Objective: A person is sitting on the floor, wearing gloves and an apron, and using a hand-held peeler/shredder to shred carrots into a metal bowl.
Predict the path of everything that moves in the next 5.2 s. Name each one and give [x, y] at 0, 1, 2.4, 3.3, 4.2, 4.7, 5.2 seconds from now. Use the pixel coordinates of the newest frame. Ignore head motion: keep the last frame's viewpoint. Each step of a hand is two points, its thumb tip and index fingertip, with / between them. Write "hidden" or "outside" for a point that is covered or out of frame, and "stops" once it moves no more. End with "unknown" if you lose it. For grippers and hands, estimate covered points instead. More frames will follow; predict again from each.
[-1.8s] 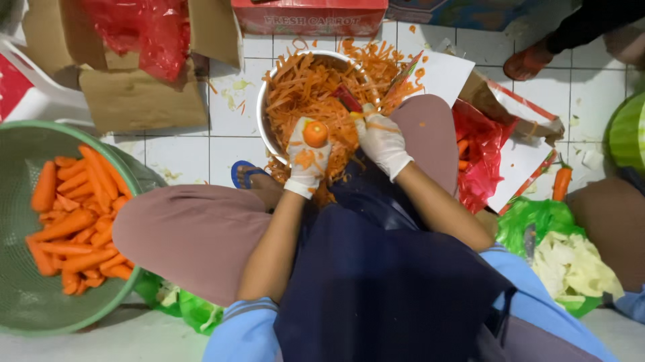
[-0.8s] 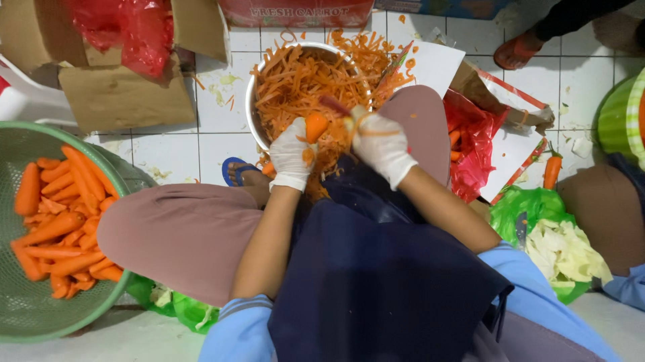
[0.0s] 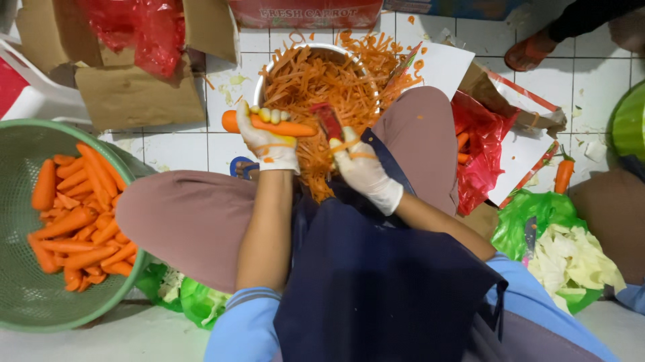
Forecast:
red hand-held peeler: [331, 125] [337, 114] [526, 14] [462, 149] [374, 134] [331, 145] [328, 141]
tapered pointed carrot: hidden hidden hidden [468, 140] [336, 124] [311, 120] [306, 123]
left hand: [239, 108]/[256, 116] [223, 108]/[252, 108] [348, 97]/[353, 88] [352, 110]/[355, 104] [333, 95]/[345, 104] [296, 89]/[301, 101] [292, 95]/[305, 94]
right hand: [327, 150]/[336, 132] [337, 134]/[345, 122] [509, 15]/[500, 15] [460, 164]/[461, 159] [339, 163]/[354, 121] [338, 164]/[342, 148] [340, 162]/[340, 150]

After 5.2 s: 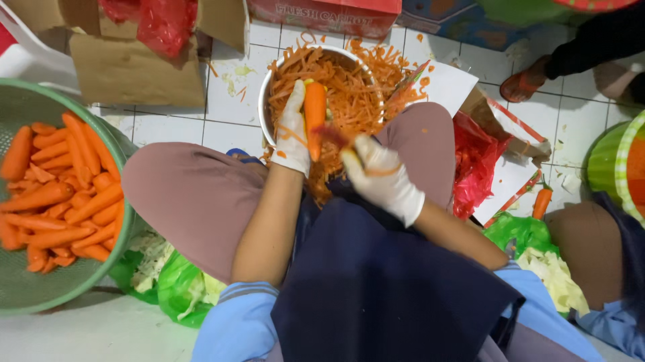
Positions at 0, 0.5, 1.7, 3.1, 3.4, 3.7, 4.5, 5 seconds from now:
red hand-held peeler: [338, 139] [340, 109] [324, 145] [362, 69] [360, 109] [323, 147] [343, 103] [373, 95]
left hand: [305, 88]/[317, 90] [305, 87]/[316, 82] [313, 96]/[323, 92] [322, 97]/[334, 93] [306, 84]/[325, 83] [307, 87]/[319, 88] [317, 93]/[331, 90] [304, 91]/[314, 89]
right hand: [347, 161]/[347, 150] [354, 140]/[357, 131] [339, 164]/[344, 168] [361, 92]/[371, 87] [363, 132]/[370, 119] [332, 168]/[340, 159] [353, 135]/[358, 126] [363, 129]/[366, 117]

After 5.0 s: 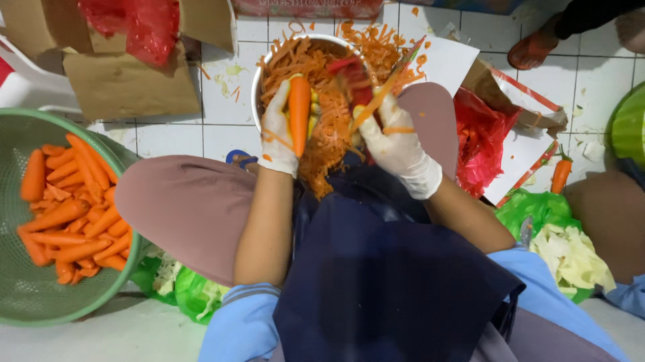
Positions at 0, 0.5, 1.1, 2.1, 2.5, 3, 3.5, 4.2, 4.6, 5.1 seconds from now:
red hand-held peeler: [358, 88] [358, 120] [365, 115] [360, 131] [337, 137] [321, 158] [355, 87] [345, 90] [319, 153] [330, 128]
tapered pointed carrot: [298, 114] [320, 117] [315, 141] [324, 141] [313, 119] [314, 126] [317, 136] [319, 134] [308, 123] [306, 124]
left hand: [290, 89]/[301, 85] [341, 113]/[329, 105] [341, 110]/[335, 105] [340, 109]/[341, 102] [304, 96]/[315, 86] [299, 96]/[315, 89] [297, 97]/[328, 95] [317, 105]/[324, 98] [301, 100]/[309, 100] [301, 98]/[308, 92]
right hand: [351, 125]/[353, 112] [350, 133]/[359, 119] [355, 129]/[363, 118] [354, 135]/[355, 130] [342, 160]/[347, 149] [328, 172]/[336, 159] [360, 111]/[371, 94] [348, 111]/[357, 101] [328, 170]/[334, 162] [332, 149]/[340, 146]

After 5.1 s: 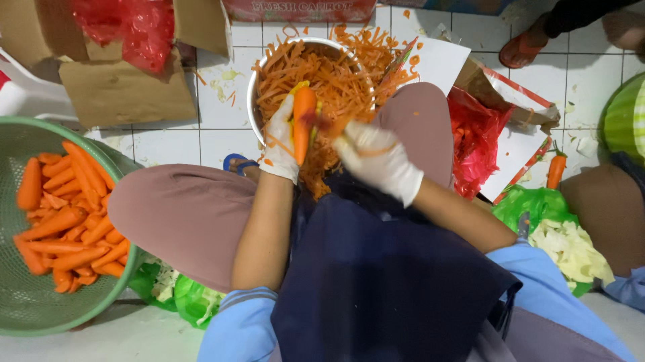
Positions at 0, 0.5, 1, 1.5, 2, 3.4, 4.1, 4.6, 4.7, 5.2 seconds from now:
red hand-held peeler: [326, 126] [353, 76] [329, 96] [312, 149] [343, 99] [343, 101] [349, 104] [334, 114] [344, 97] [332, 110]
tapered pointed carrot: [302, 124] [309, 127] [307, 130] [308, 123] [304, 120] [313, 127] [322, 125] [317, 120] [319, 125] [313, 112]
left hand: [297, 98]/[303, 92] [300, 96]/[321, 93] [303, 102]/[314, 100] [305, 95]/[320, 92] [302, 100]/[309, 90] [314, 110]/[323, 109] [332, 135]/[327, 121] [320, 119]/[319, 118] [324, 124]/[319, 122] [310, 122]/[307, 120]
right hand: [329, 147]/[336, 143] [354, 100]/[366, 94] [334, 121]/[347, 121] [322, 167]/[332, 163] [351, 129]/[363, 132] [352, 128]/[361, 113] [352, 130]/[361, 117] [336, 139]/[348, 121] [344, 121]/[357, 110] [336, 135]/[346, 115]

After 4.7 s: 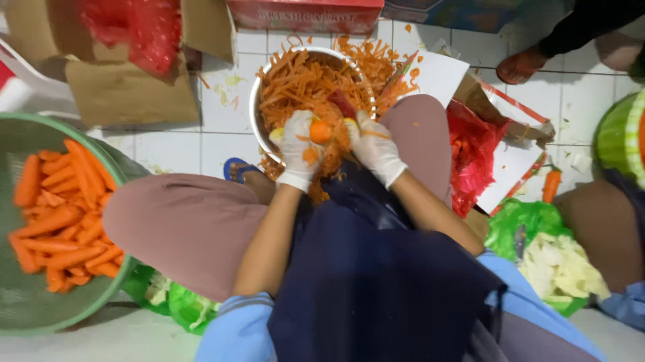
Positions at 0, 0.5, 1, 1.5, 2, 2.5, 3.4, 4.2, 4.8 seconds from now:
red hand-held peeler: [345, 107] [332, 118] [334, 121] [346, 107] [333, 108] [339, 107] [317, 118] [339, 112] [332, 121]
tapered pointed carrot: [319, 133] [313, 120] [311, 125] [308, 124] [310, 128] [299, 131] [305, 132] [278, 122] [282, 117]
left hand: [324, 132]/[320, 130] [310, 130]/[308, 127] [303, 132]/[300, 122] [315, 128]/[308, 123] [326, 127]/[319, 126] [316, 145]/[302, 120] [319, 157]/[299, 120] [258, 102]/[248, 100] [254, 115]/[238, 112]
right hand: [343, 129]/[356, 120] [336, 142]/[346, 124] [340, 147]/[346, 131] [344, 137]/[356, 122] [337, 135]/[348, 121] [343, 132]/[354, 117] [326, 139]/[335, 130] [338, 144]/[347, 120] [331, 144]/[343, 131]

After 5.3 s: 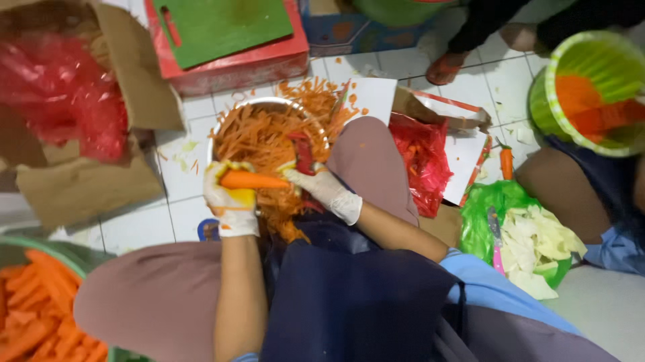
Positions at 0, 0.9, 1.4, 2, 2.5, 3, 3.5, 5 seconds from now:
red hand-held peeler: [304, 166] [430, 58] hidden hidden [432, 138] [473, 125] [355, 148] [313, 145]
stubby thick carrot: hidden hidden hidden hidden [419, 152] [445, 131] [317, 164] [262, 155]
left hand: [222, 174]/[223, 163] [254, 160]/[256, 151] [267, 160]/[269, 154] [266, 159]/[265, 155] [262, 135]/[262, 128] [334, 146]/[333, 140] [327, 141]/[329, 140] [260, 121]/[265, 126]
right hand: [280, 176]/[287, 178] [423, 31]/[423, 45] [414, 160]/[416, 163] [396, 161]/[423, 148] [413, 162]/[430, 156] [439, 155]/[449, 117] [319, 172]/[327, 155] [308, 169]/[303, 138]

